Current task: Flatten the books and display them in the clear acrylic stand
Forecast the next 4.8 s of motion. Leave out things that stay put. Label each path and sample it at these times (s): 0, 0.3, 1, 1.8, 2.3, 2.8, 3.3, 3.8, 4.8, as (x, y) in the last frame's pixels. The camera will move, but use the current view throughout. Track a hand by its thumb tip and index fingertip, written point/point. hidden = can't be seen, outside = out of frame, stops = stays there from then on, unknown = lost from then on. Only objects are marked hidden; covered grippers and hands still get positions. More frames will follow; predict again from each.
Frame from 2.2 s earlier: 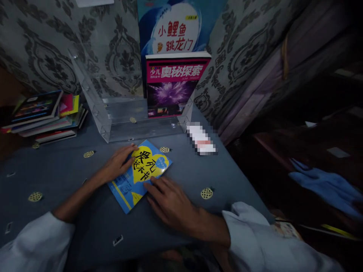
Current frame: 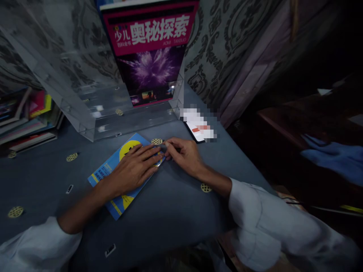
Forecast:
blue book with yellow heart: (127, 175) (128, 170) (127, 169) (130, 164) (130, 164) (129, 165) (128, 166) (127, 168) (124, 169)
left hand: (158, 168)/(165, 156) (153, 154)/(158, 143) (145, 155)/(154, 147) (147, 156)/(156, 150) (146, 158)/(155, 151) (145, 166)/(157, 160) (146, 178)/(158, 170) (143, 198)/(157, 188) (103, 217)/(110, 199)
right hand: (164, 143)/(162, 150) (164, 144)/(155, 144) (160, 151)/(149, 147) (158, 157)/(146, 150) (156, 164)/(146, 161) (156, 168)/(147, 167) (154, 178)/(147, 178) (152, 196)/(147, 199) (144, 199)/(138, 202)

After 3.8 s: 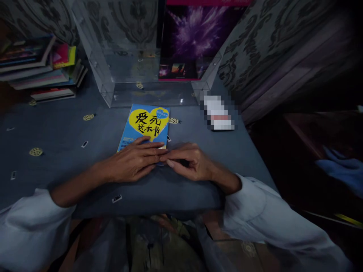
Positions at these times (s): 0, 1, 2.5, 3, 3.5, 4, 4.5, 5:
blue book with yellow heart: (145, 134) (143, 134) (145, 137) (150, 139) (155, 113) outside outside outside
left hand: (155, 164)/(169, 159) (116, 172)/(127, 156) (131, 120)/(130, 114) (142, 105)/(147, 112) (130, 78)/(140, 97) unknown
right hand: (167, 162)/(160, 165) (159, 162)/(152, 165) (158, 148)/(157, 129) (158, 149)/(164, 123) (179, 120)/(197, 89) outside unknown

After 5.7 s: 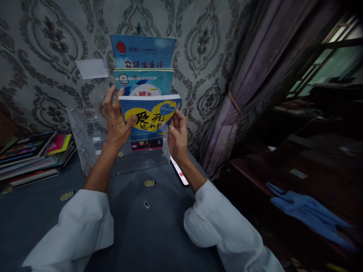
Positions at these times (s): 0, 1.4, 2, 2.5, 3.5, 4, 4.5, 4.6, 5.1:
blue book with yellow heart: (149, 119) (145, 127) stops
left hand: (137, 118)/(123, 88) (136, 125)/(121, 111) (133, 127)/(127, 119) (132, 126)/(130, 126) stops
right hand: (171, 124)/(172, 107) (160, 129)/(164, 116) (159, 129)/(163, 116) (158, 131)/(164, 116) (160, 133)/(163, 118) (160, 133)/(163, 118) (160, 132)/(165, 118) (160, 133)/(164, 119) (160, 133)/(162, 120)

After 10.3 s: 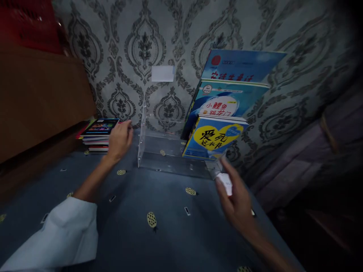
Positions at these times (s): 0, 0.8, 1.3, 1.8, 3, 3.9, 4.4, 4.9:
black book with colorful pictures: (102, 127) (96, 133) (103, 179) (102, 179) (166, 213) (167, 218) (165, 216) (165, 214)
left hand: (132, 129)/(132, 121) (102, 140)/(106, 136) (114, 196)/(116, 185) (109, 178)/(109, 167) (167, 193)/(171, 187) (167, 185)/(169, 180) (171, 188)/(177, 183) (185, 194)/(196, 191)
right hand: (215, 179)/(221, 158) (185, 205)/(178, 192) (186, 204)/(178, 194) (187, 204)/(179, 194) (184, 205)/(175, 199) (192, 199)/(186, 185) (195, 196)/(188, 189) (201, 194)/(196, 178)

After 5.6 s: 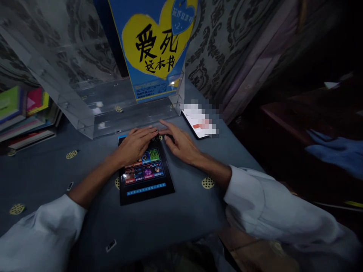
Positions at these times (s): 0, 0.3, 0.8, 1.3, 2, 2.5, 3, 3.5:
left hand: (150, 140)/(159, 134) (149, 144)/(160, 141) (153, 154)/(165, 152) (158, 173)/(171, 172) (131, 153)/(142, 149) (109, 149)/(122, 141) stops
right hand: (166, 137)/(157, 120) (165, 138)/(155, 122) (165, 139)/(154, 129) (165, 139)/(154, 130) (164, 140)/(153, 132) (144, 153)/(137, 149) (124, 175)/(115, 169) (135, 206)/(118, 205)

